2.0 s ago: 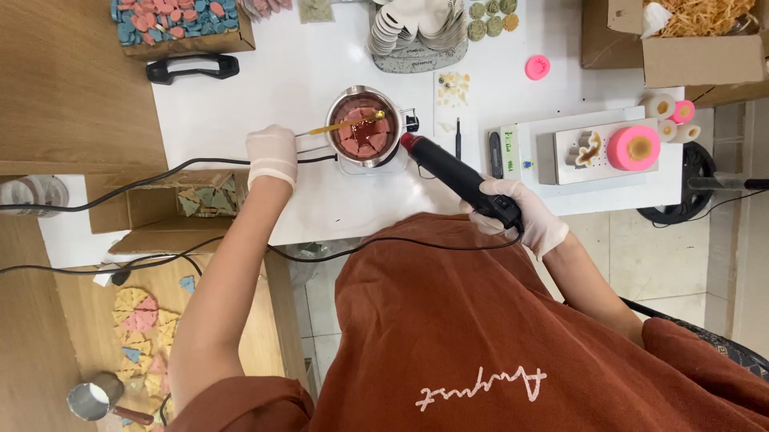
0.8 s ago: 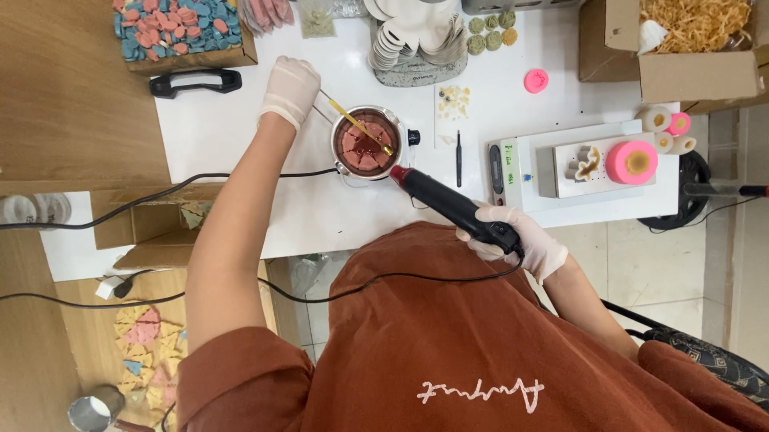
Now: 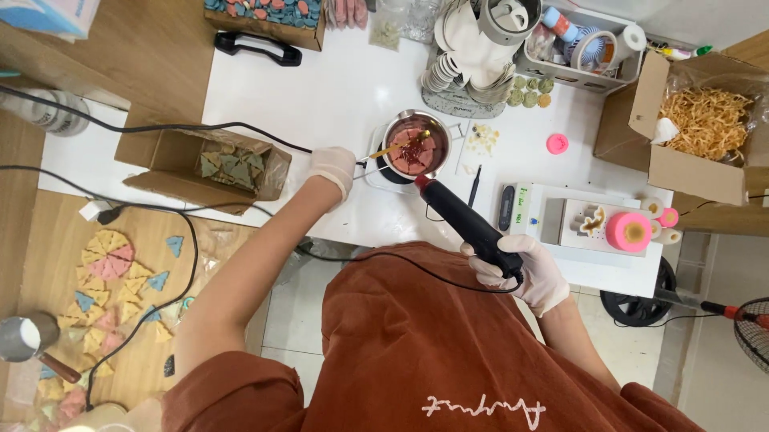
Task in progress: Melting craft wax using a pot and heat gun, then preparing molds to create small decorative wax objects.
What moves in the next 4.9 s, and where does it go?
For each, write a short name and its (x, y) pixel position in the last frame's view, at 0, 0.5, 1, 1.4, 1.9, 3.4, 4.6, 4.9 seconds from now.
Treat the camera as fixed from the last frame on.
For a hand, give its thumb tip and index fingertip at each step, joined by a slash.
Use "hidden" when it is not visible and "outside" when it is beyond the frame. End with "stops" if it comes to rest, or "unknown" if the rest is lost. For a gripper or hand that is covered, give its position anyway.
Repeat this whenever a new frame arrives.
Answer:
black heat gun with red nozzle: (466, 223) (442, 250) (324, 257) (230, 284) (277, 236) hidden hidden hidden
steel melting pot with wire handle: (416, 144) (398, 144) (408, 154) (408, 154) (408, 154) (408, 154) (412, 134) (410, 130)
white tissue: hidden hidden hidden hidden hidden (443, 177) (408, 173) (442, 149)
left hand: (331, 186)/(338, 177) (369, 219)/(366, 215) (331, 255)/(342, 231) (204, 277)/(219, 269) (238, 213)/(230, 213) (188, 191)/(180, 186) (389, 179)/(405, 198) (388, 178)/(410, 197)
right hand: (506, 239)/(469, 251) (484, 276)/(447, 276) (373, 349)/(355, 237) (389, 305)/(362, 262) (444, 251)/(433, 222) (433, 182)/(444, 168) (410, 183)/(405, 174) (452, 164)/(442, 147)

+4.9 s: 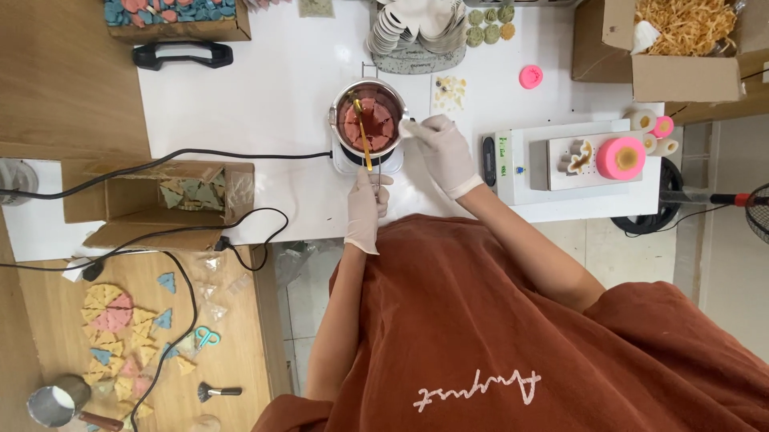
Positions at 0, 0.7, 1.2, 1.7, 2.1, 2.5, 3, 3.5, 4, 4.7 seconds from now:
steel melting pot with wire handle: (368, 118) (365, 120) (369, 121) (363, 121) (355, 121) (352, 123) (357, 116) stops
long gold spoon: (363, 134) (363, 134) (363, 134) (363, 134) (363, 134) (363, 134) (363, 134) (363, 134) (356, 127) (347, 116)
white tissue: (407, 127) (402, 117) (392, 86) (380, 79) (367, 77) (342, 85) (318, 113) (363, 164) (348, 115) (336, 152)
left hand: (362, 170)/(389, 183) (345, 167)/(366, 192) (345, 167)/(363, 196) (343, 165)/(359, 194) (340, 166)/(359, 188) stops
right hand: (421, 140)/(406, 126) (404, 125)/(402, 115) (393, 93)/(388, 88) (379, 83)/(381, 81) (371, 86)/(367, 75) (349, 99)/(342, 90) (330, 121)/(317, 115) (370, 158)/(360, 149) (349, 114)/(346, 109) (345, 152)/(331, 153)

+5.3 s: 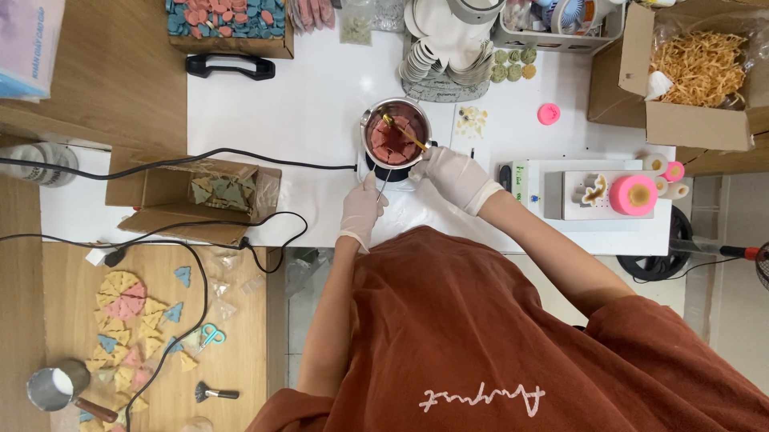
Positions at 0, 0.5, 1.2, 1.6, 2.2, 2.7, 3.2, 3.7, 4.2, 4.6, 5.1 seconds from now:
steel melting pot with wire handle: (395, 133) (389, 137) (393, 146) (398, 154) stops
long gold spoon: (406, 133) (407, 142) (407, 153) (407, 153) (407, 153) (406, 163) (427, 153) (419, 165) (411, 160) stops
white tissue: (419, 170) (375, 101) (473, 167) (480, 166) (464, 167) (427, 178) (428, 186) (415, 161) (410, 169) (408, 179) (414, 186)
left hand: (370, 173)/(383, 202) (370, 176)/(383, 202) (367, 184)/(379, 215) (364, 193)/(346, 191) (426, 173)/(441, 177) (429, 190)/(440, 203) (434, 199)/(441, 217) (429, 206)/(439, 224) (418, 200)/(428, 216) (414, 194)/(423, 213) (405, 194)/(413, 208)
right hand: (437, 172)/(419, 169) (379, 106)/(374, 101) (481, 163)/(477, 159) (490, 160)/(483, 158) (469, 170)/(471, 161) (431, 181)/(431, 176) (422, 183)/(441, 184) (410, 155)/(437, 155) (406, 164)/(433, 167) (406, 176)/(432, 178) (411, 191)/(430, 186)

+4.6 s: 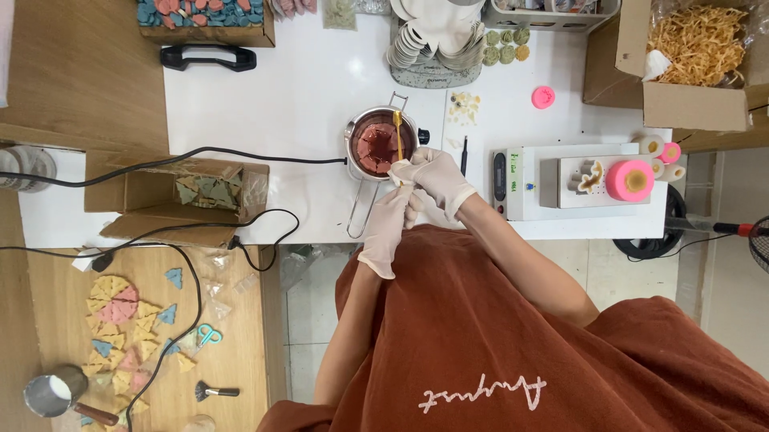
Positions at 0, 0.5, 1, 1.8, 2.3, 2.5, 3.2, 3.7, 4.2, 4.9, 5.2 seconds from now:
long gold spoon: (400, 148) (402, 152) (406, 156) (408, 168) (420, 175) (420, 175) (420, 175) (420, 152) (416, 150) (421, 140) (421, 139)
white tissue: (400, 172) (407, 179) (409, 147) (523, 147) (490, 150) (455, 160) hidden hidden hidden hidden hidden
left hand: (407, 187)/(417, 206) (397, 186)/(406, 201) (407, 194)/(421, 209) (407, 187)/(424, 204) (411, 217)/(418, 228) (395, 225)/(403, 237) (365, 213)/(359, 209) (363, 215)/(361, 211) (361, 217)/(359, 212) (359, 221)/(358, 219) (360, 221)/(359, 219)
right hand: (397, 169)/(424, 170) (403, 183)/(423, 178) (401, 145)/(424, 148) (544, 133)/(520, 143) (494, 145)/(493, 136) (460, 158)/(464, 150) (437, 196)/(443, 169) (428, 156)/(419, 152) (428, 147)/(417, 143) (441, 122)/(429, 128) (440, 124)/(427, 129)

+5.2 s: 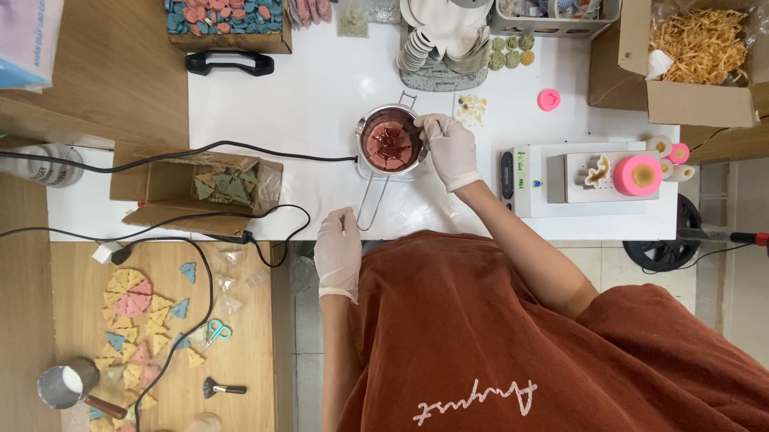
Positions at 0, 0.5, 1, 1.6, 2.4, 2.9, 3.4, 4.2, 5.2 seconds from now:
steel melting pot with wire handle: (392, 140) (392, 140) (392, 140) (392, 140) (394, 144) (419, 151) (426, 146) stops
long gold spoon: (408, 133) (387, 146) (415, 125) (413, 130) (408, 151) (444, 165) (461, 157) stops
large round pink mold: (637, 175) (637, 175) (637, 175) (637, 175) (637, 175) (637, 175) (637, 175) (615, 205) (661, 227)
left hand: (349, 213)/(349, 212) (351, 213)/(350, 211) (351, 214)/(350, 213) (352, 212)/(351, 212) (359, 209)/(353, 203) (425, 211)/(420, 199) (536, 245)/(537, 238) (603, 209)/(601, 200) (604, 201)/(599, 192)
right hand: (429, 120)/(417, 126) (402, 127)/(394, 131) (429, 117)/(421, 119) (423, 128)/(416, 123) (427, 154)/(424, 143) (529, 212)/(540, 182) (651, 245)/(701, 192) (622, 227)/(613, 199) (652, 239)/(663, 210)

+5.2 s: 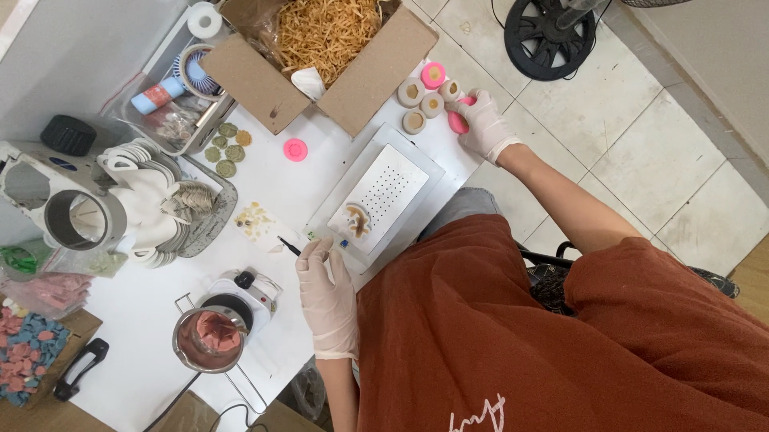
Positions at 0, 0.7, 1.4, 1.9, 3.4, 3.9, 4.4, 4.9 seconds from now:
large round pink mold: (463, 115) (449, 133) stops
gingerbread-man mold: (354, 220) (354, 220) (348, 217) (380, 200) hidden (470, 150) (470, 150) hidden
white cylindrical mold: (411, 92) (411, 92) (411, 92) (411, 92) (411, 92) (401, 99) (410, 105) (420, 176)
left hand: (336, 253)/(331, 243) (330, 257)/(326, 247) (320, 271)/(315, 260) (333, 266)/(329, 255) (347, 259)/(340, 244) (347, 243)/(337, 233) (364, 210)/(349, 197) (385, 156)/(421, 142)
right hand: (465, 135)/(447, 105) (407, 217)/(380, 153) (359, 235)/(334, 224) (389, 220)/(369, 205) (448, 136)/(459, 97) (406, 113)/(408, 94) (408, 119)/(408, 98) (434, 205)/(418, 142)

